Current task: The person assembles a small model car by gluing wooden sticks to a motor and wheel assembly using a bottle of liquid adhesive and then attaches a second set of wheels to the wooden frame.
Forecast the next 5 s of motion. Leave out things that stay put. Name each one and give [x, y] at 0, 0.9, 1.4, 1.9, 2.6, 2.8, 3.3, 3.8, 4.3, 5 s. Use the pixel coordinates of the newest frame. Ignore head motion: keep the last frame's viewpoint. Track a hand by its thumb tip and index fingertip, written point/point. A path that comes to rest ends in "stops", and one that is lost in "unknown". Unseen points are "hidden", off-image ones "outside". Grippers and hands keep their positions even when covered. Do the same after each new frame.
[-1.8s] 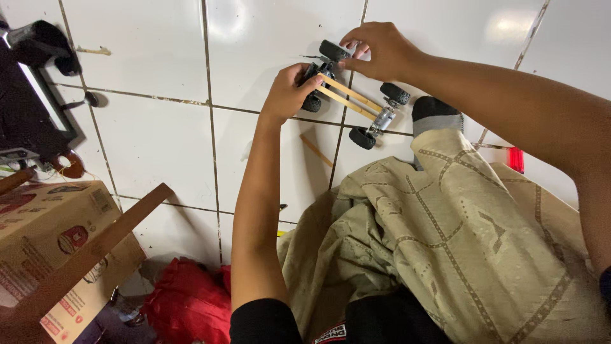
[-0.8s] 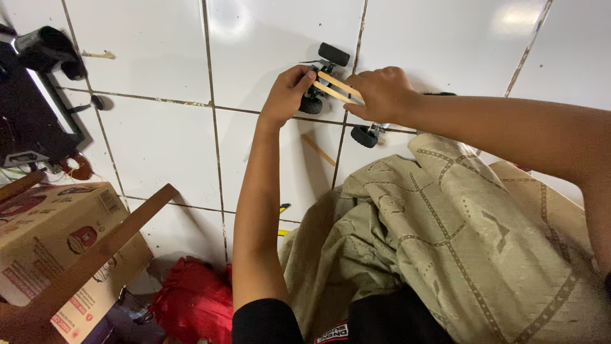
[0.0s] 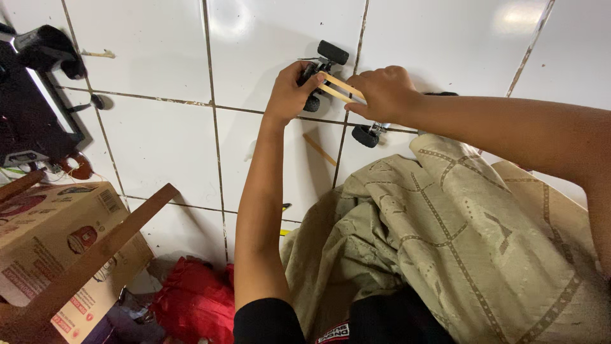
left hand: [323, 74]/[318, 75] [324, 75]/[319, 76] [326, 73]/[321, 73] [325, 73]/[322, 71] [326, 74]/[321, 74] [325, 76]/[320, 76] [325, 75]/[320, 74] [322, 75]/[321, 75] [299, 63]/[309, 66] [301, 62]/[311, 68]
right hand: [349, 110]/[352, 90] [398, 57]/[403, 54] [374, 125]/[365, 112] [375, 125]/[366, 105] [375, 136]/[363, 110] [375, 136]/[363, 112] [373, 134]/[365, 115] [353, 112]/[348, 83] stops

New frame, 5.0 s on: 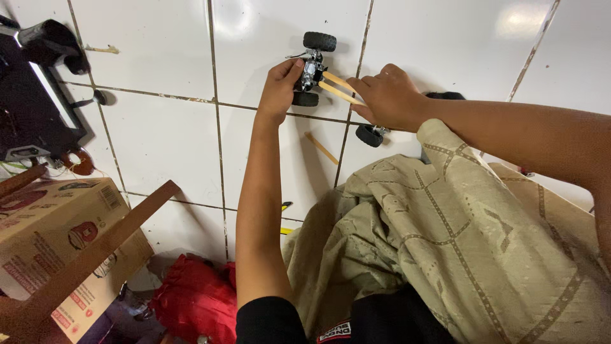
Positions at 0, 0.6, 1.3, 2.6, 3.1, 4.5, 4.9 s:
black front axle assembly with two wheels: [311, 71] [310, 71] [313, 72] [319, 74] [326, 78] stops
left hand: [301, 60]/[311, 66] [301, 61]/[311, 64] [304, 64]/[312, 68] [315, 69]/[317, 68] [320, 72]/[324, 69] [321, 75]/[322, 73] [317, 72]/[317, 67]
right hand: [356, 109]/[352, 82] [339, 100]/[351, 91] [343, 100]/[356, 91] [344, 101]/[355, 89] [343, 99]/[350, 93] [351, 106]/[361, 98] [353, 109]/[361, 93]

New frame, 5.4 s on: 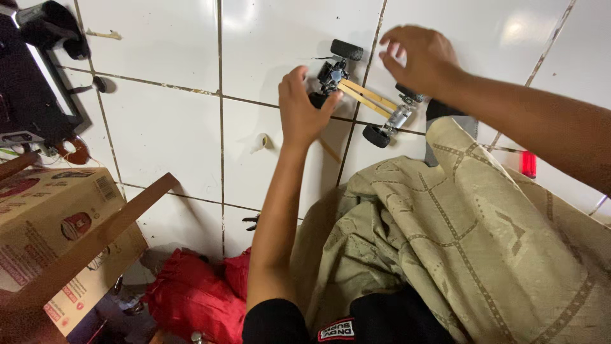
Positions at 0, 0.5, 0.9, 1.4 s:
left hand: [338, 94]/[308, 69] [329, 108]/[307, 89] [332, 108]/[307, 88] [336, 119]/[302, 88]
right hand: [381, 63]/[382, 46] [356, 65]/[358, 49] [359, 63]/[363, 45] [384, 57]/[380, 47]

